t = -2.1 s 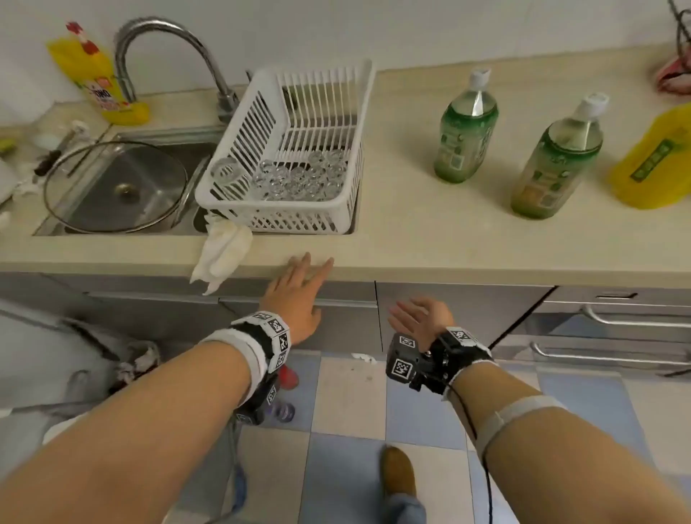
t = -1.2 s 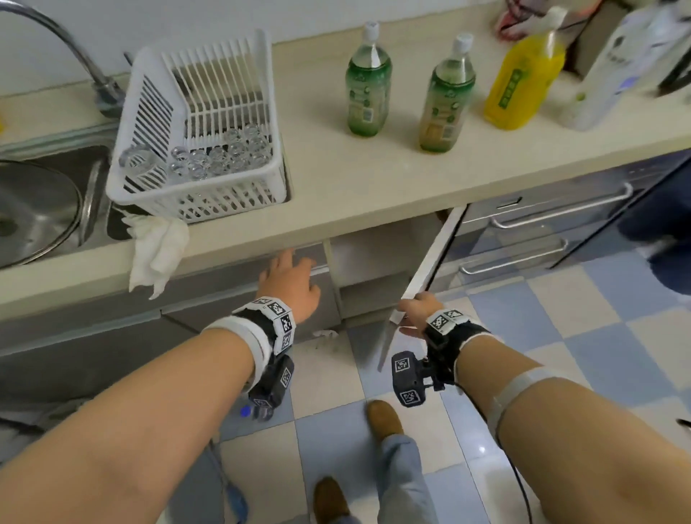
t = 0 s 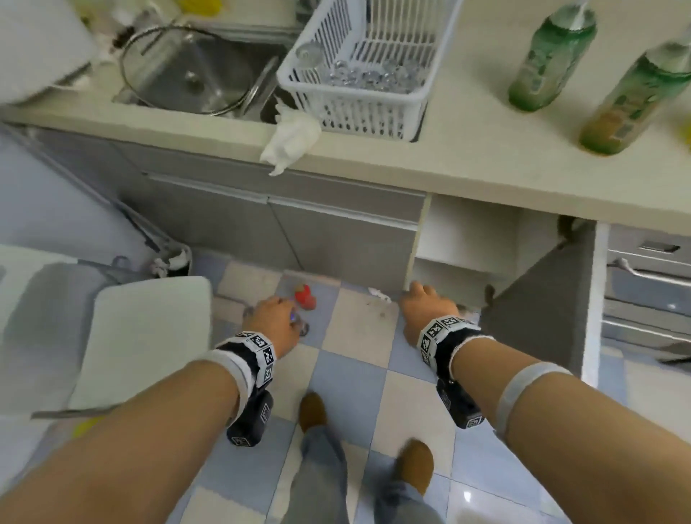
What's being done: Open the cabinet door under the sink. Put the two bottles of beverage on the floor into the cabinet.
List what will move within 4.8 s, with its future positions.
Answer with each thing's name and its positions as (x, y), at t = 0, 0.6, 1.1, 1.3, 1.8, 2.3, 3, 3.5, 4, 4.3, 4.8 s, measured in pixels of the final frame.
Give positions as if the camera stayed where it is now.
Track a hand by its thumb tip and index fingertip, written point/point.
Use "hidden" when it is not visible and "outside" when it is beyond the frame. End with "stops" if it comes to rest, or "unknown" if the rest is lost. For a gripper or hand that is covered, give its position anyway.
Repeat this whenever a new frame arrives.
Pepsi bottle with blue cap: (299, 324) (299, 324) (296, 322) (298, 324) (327, 307) (416, 276) (461, 224) (448, 213) (445, 216) (444, 219) (441, 222)
red bottle with gold cap: (306, 297) (306, 297) (302, 295) (307, 298) (366, 320) (471, 295) (485, 237) (468, 219) (459, 213) stops
left hand: (294, 323)/(297, 312) (286, 345)/(269, 331) (301, 327)/(288, 312) (302, 327)/(292, 316) (329, 312)/(320, 296) (422, 289)/(420, 266) (469, 233)/(460, 213) (455, 219)/(440, 202) (449, 228)/(431, 207) (451, 235)/(429, 213) (467, 255)/(471, 250)
right hand: (417, 330)/(403, 300) (326, 331)/(331, 315) (295, 304)/(302, 285) (303, 306)/(307, 290) (360, 326)/(371, 307) (463, 300)/(483, 289) (480, 240)/(507, 229) (462, 219)/(485, 205) (457, 224)/(471, 207) (462, 245)/(470, 234) (490, 259)/(479, 254)

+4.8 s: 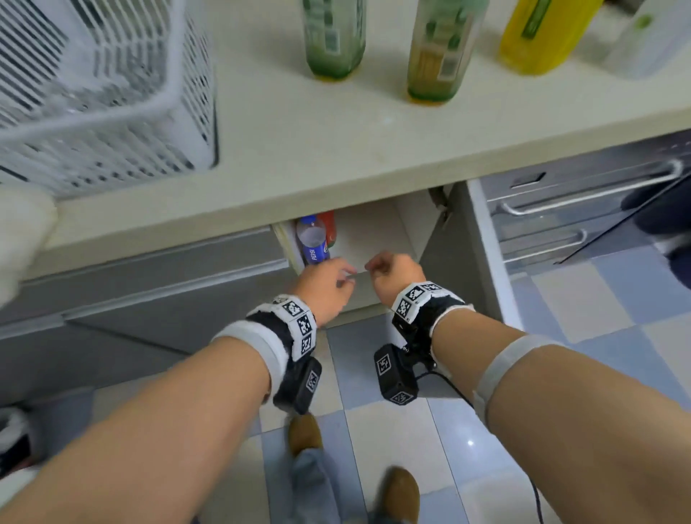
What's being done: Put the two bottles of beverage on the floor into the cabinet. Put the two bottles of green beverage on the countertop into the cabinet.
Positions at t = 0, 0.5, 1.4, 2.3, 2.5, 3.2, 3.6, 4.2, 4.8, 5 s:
green tea bottle: (334, 35) (334, 35) (337, 71) (374, 285) (370, 277) (366, 206) (374, 189) (376, 173) stops
green tea bottle: (443, 45) (443, 45) (438, 66) (439, 306) (430, 296) (398, 241) (395, 217) (391, 206) (390, 212) (390, 212)
left hand: (351, 281)/(354, 270) (347, 54)/outside (357, 39)/outside (388, 319)/(361, 253) (385, 301)/(361, 260) (382, 227)/(355, 213) (371, 222)/(364, 199) (374, 228)/(370, 209) (359, 264)/(366, 261) (376, 209)/(385, 214)
right hand: (378, 272)/(365, 270) (430, 67)/(466, 38) (404, 50)/(464, 30) (409, 331)/(456, 303) (404, 316)/(447, 289) (380, 256)/(408, 238) (379, 234)/(409, 218) (386, 225)/(399, 234) (386, 275)/(395, 278) (439, 228)/(453, 238)

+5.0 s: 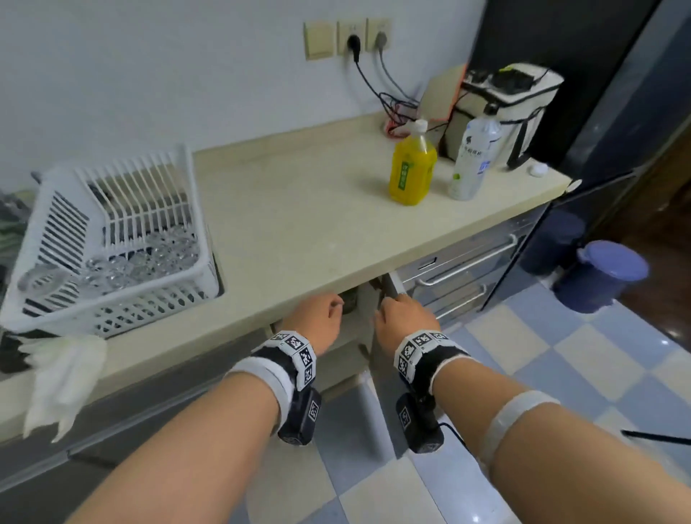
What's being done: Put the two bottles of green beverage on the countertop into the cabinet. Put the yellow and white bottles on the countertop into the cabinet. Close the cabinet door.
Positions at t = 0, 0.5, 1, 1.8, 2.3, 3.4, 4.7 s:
grey cabinet door: (389, 373) (389, 373) (389, 373) (389, 373) (389, 373) (389, 373) (401, 354)
yellow drink bottle: (412, 166) (412, 166) (412, 166) (380, 205) (310, 339) (322, 323) (318, 334)
white bottle with black cap: (475, 154) (475, 154) (475, 154) (440, 166) (365, 274) (350, 312) (340, 324)
left hand: (338, 305)/(343, 306) (397, 215)/(393, 208) (447, 187)/(398, 152) (411, 198)/(366, 183) (316, 352)/(288, 305) (330, 337)/(306, 315) (329, 387)/(336, 384)
right hand: (375, 309)/(385, 312) (521, 219)/(530, 227) (480, 177)/(506, 162) (436, 165)/(458, 147) (342, 277)/(376, 257) (336, 327)/(354, 312) (380, 383)/(385, 362)

